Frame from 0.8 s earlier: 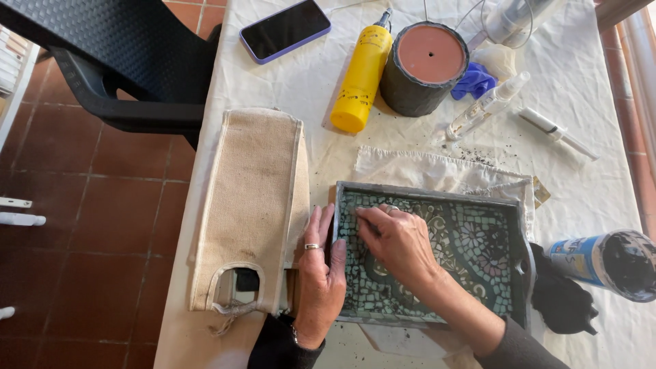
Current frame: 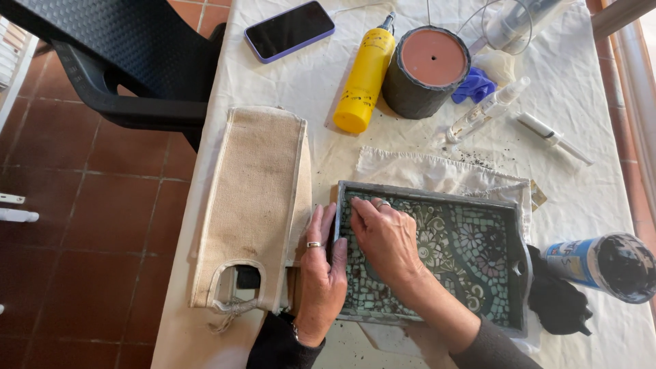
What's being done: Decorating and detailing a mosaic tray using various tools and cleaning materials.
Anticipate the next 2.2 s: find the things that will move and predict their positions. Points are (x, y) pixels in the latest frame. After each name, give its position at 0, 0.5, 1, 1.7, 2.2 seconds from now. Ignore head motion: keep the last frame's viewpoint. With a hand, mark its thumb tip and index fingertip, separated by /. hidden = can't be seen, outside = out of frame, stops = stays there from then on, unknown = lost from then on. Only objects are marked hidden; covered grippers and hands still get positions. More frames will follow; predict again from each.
small thin metal scraping tool: (352, 202) (354, 206) (358, 208) (364, 211) (374, 204)
right hand: (357, 214)/(357, 203) (363, 219)/(364, 213) (364, 218)/(364, 210) (371, 222)/(371, 212) (378, 217)/(379, 209)

